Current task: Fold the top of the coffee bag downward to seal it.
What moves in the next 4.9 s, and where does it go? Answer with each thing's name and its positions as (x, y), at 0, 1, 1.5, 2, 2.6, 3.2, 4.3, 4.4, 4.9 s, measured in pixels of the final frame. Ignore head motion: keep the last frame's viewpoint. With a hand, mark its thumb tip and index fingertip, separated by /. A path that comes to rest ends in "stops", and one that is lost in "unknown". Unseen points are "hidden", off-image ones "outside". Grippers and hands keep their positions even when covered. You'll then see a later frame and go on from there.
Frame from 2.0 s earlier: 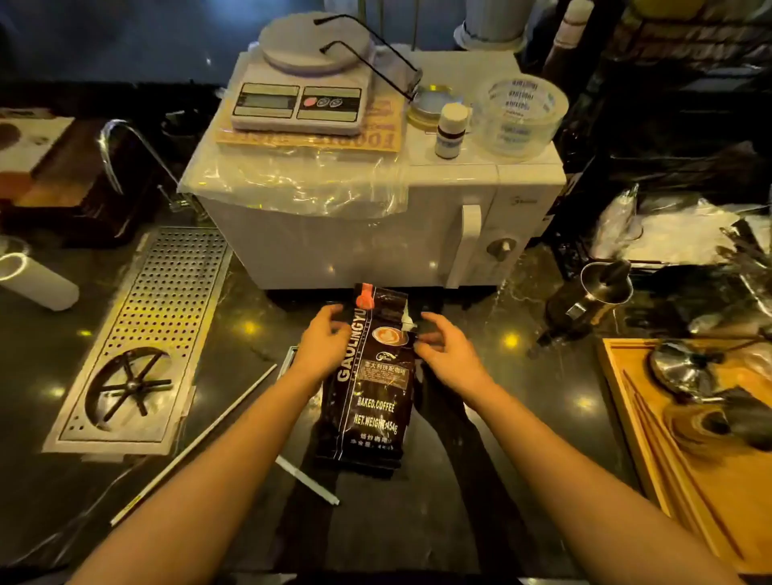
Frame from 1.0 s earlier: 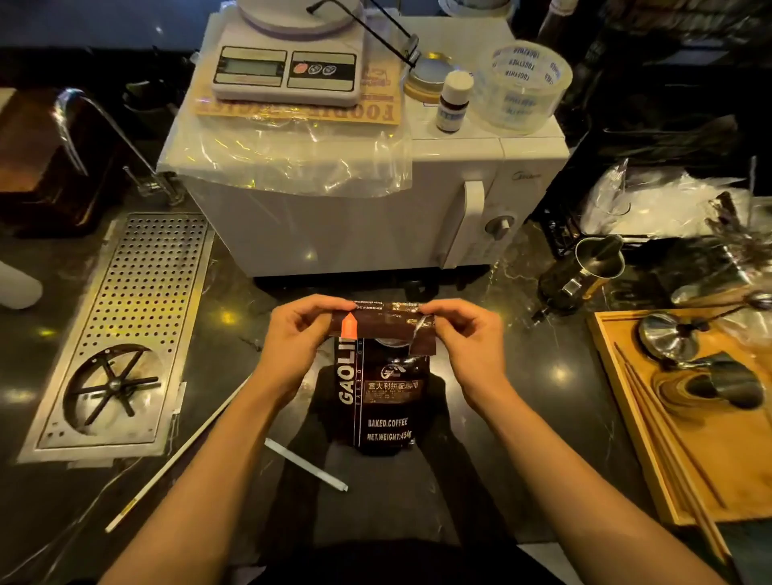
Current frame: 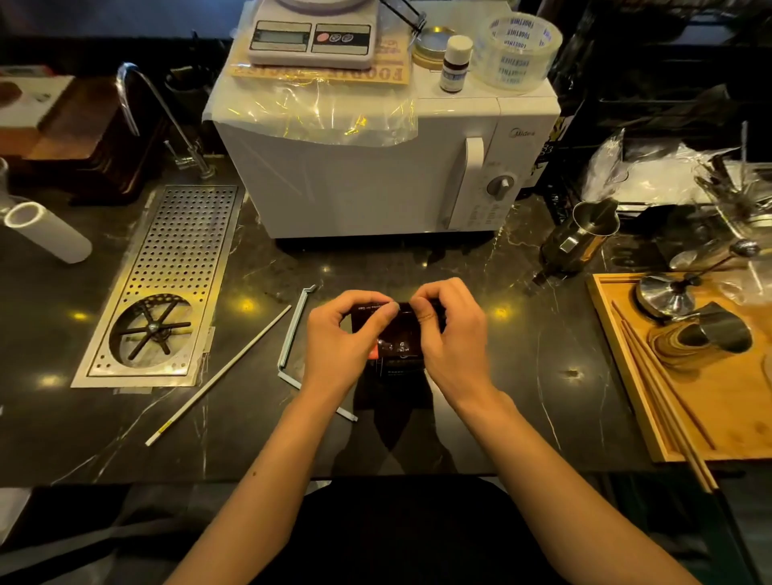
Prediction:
dark brown coffee bag: (392, 343) (397, 323) (398, 315) (398, 317) (398, 328) (393, 324) stops
left hand: (391, 307)/(391, 300) (383, 270)/(386, 266) (372, 258)/(385, 257) (365, 260)/(388, 261) (392, 286)/(393, 282) (389, 282)/(390, 276) (382, 279)/(378, 272) (384, 287)/(383, 277) (374, 288)/(377, 275)
right hand: (418, 299)/(415, 305) (411, 265)/(423, 270) (423, 252)/(419, 260) (439, 254)/(418, 265) (422, 280)/(421, 284) (405, 271)/(407, 273) (433, 268)/(429, 263) (432, 268)/(428, 265) (411, 290)/(418, 281)

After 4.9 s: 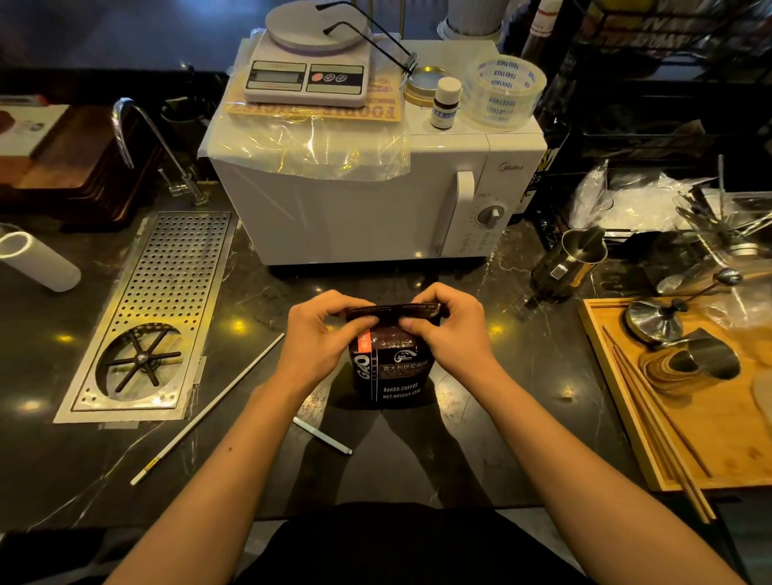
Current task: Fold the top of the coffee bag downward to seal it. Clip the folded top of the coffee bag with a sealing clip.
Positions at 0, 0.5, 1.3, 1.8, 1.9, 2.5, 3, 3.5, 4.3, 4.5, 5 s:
dark brown coffee bag: (392, 355) (391, 357) (392, 350) (395, 350) (395, 350) (378, 350) (206, 408) (170, 440) (382, 356) (408, 353) (409, 351)
light blue sealing clip: (300, 423) (300, 423) (300, 423) (300, 423) (300, 423) (300, 423) (300, 423) (303, 406) (443, 321) (434, 321) (409, 330)
left hand: (368, 320)/(371, 307) (371, 320)/(384, 298) (377, 306)/(364, 305) (364, 311)/(366, 298) (371, 321)/(369, 305) (347, 332)/(344, 312) (160, 409)/(137, 391) (130, 441)/(106, 425) (354, 337)/(350, 321) (384, 328)/(384, 313) (385, 325)/(364, 303)
right hand: (405, 321)/(412, 313) (399, 305)/(398, 304) (421, 298)/(413, 294) (422, 297)/(427, 294) (422, 299)/(426, 297) (396, 318)/(389, 305) (289, 382)/(284, 351) (283, 398)/(282, 385) (469, 320)/(463, 299) (465, 324)/(460, 303) (444, 321)/(442, 307)

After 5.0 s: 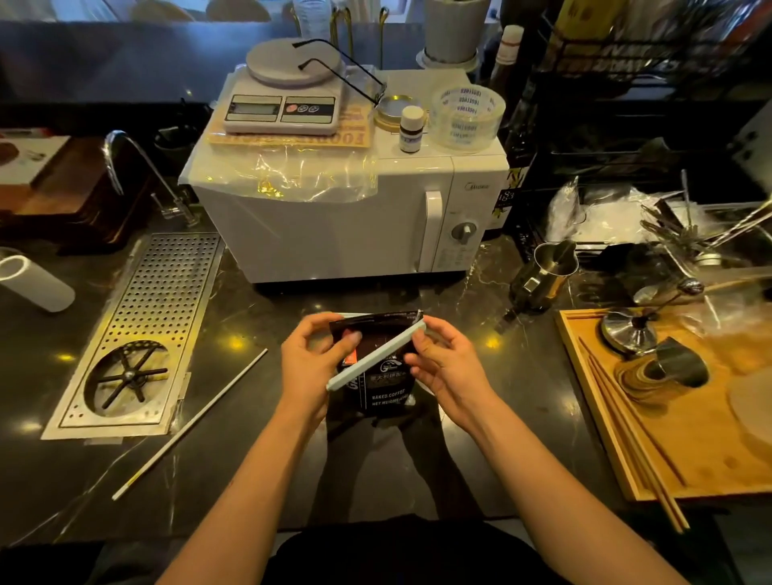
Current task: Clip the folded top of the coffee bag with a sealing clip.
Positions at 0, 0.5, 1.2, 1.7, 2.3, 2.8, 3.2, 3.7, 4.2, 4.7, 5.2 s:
light blue sealing clip: (378, 343) (363, 335) (363, 330) (363, 328) (365, 327) (367, 327) (367, 327) (368, 328) (368, 328) (352, 325) (361, 329)
left hand: (356, 338)/(336, 317) (352, 338)/(332, 316) (359, 345)/(331, 320) (328, 339)/(325, 317) (328, 334)/(328, 321) (331, 333)/(333, 327) (331, 331)/(333, 330) (344, 335)/(340, 311) (352, 339)/(344, 318) (349, 336)/(340, 322) (352, 343)/(343, 324)
right hand: (412, 333)/(412, 320) (405, 330)/(407, 320) (401, 322)/(399, 318) (406, 324)/(405, 318) (410, 324)/(405, 316) (411, 324)/(406, 314) (412, 322)/(407, 312) (409, 322)/(405, 314) (386, 330)/(382, 305) (341, 329)/(337, 309) (367, 335)/(368, 318)

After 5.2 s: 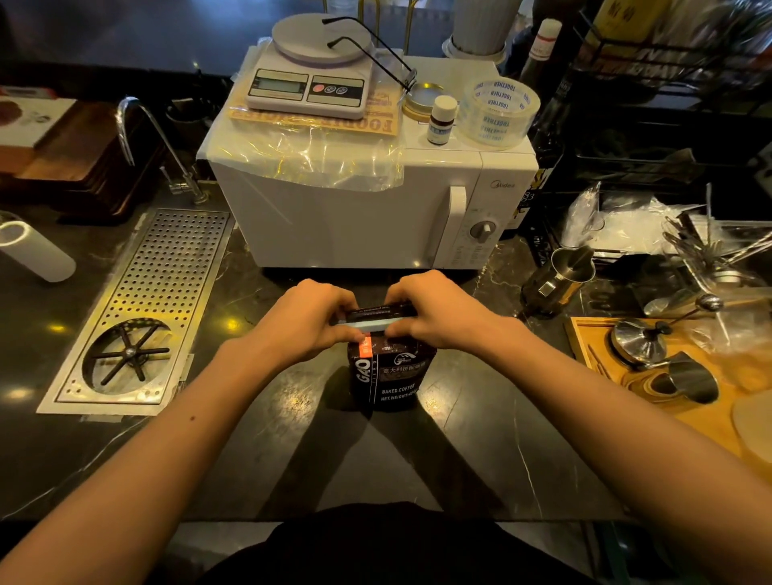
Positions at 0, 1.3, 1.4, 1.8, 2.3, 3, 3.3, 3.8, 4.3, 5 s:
light blue sealing clip: (378, 323) (385, 319) (385, 319) (385, 324) (384, 326) (387, 330) (387, 334) (384, 338) (385, 331) (387, 315)
left hand: (366, 338)/(357, 317) (353, 319)/(346, 306) (355, 319)/(349, 304) (385, 307)/(385, 300) (383, 308)/(382, 307) (371, 311)/(373, 312) (363, 314)/(361, 318) (386, 344)/(382, 321) (381, 338)/(376, 315) (360, 320)/(321, 294)
right hand: (383, 330)/(384, 312) (421, 319)/(430, 302) (422, 320)/(427, 304) (404, 303)/(401, 301) (397, 302)/(397, 304) (418, 307)/(419, 313) (428, 315)/(427, 318) (408, 330)/(408, 317) (398, 335)/(396, 315) (419, 315)/(420, 303)

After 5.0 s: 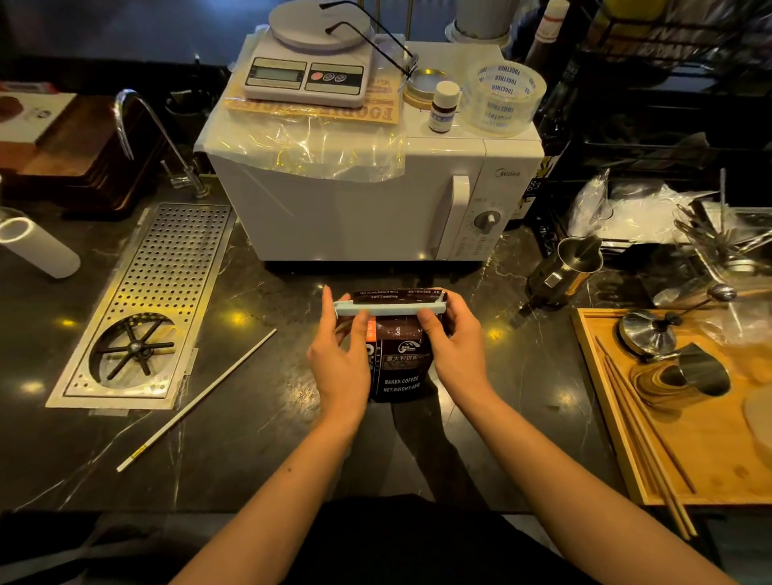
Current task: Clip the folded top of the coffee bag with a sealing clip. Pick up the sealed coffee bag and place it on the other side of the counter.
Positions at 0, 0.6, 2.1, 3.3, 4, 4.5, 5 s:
dark brown coffee bag: (397, 345) (396, 347) (528, 312) hidden hidden hidden hidden
light blue sealing clip: (390, 308) (388, 313) (550, 243) hidden hidden hidden hidden
left hand: (362, 313)/(322, 287) (389, 360)/(358, 318) (481, 371)/(468, 276) unknown
right hand: (422, 308)/(422, 295) (418, 351)/(428, 322) (521, 380)/(604, 345) unknown

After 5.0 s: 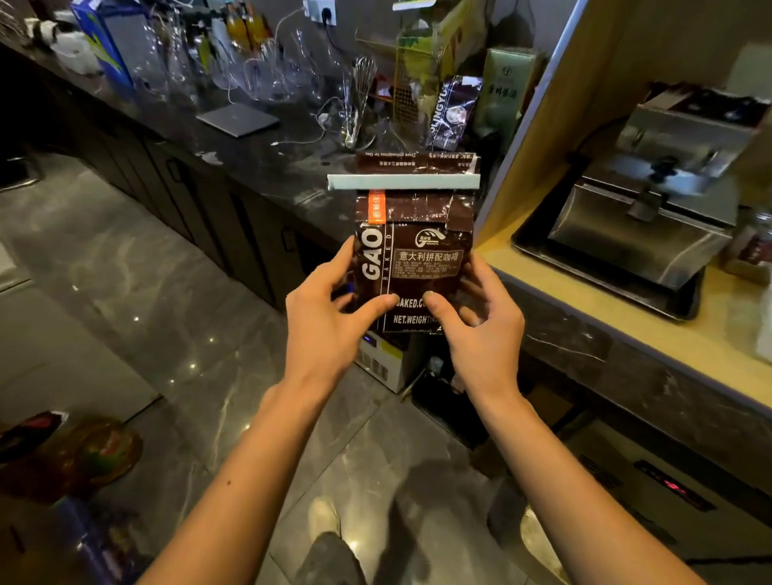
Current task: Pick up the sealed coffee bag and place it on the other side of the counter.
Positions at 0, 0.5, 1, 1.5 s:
dark brown coffee bag: (414, 244) (366, 158) (418, 146) (426, 155)
light blue sealing clip: (404, 182) (363, 119) (419, 118) (433, 137)
left hand: (389, 293)/(347, 226) (352, 189)/(334, 149) (404, 163)/(397, 137) (410, 167)/(410, 147)
right hand: (421, 287)/(457, 238) (372, 190)/(397, 161) (418, 170)/(445, 153) (421, 172)/(444, 163)

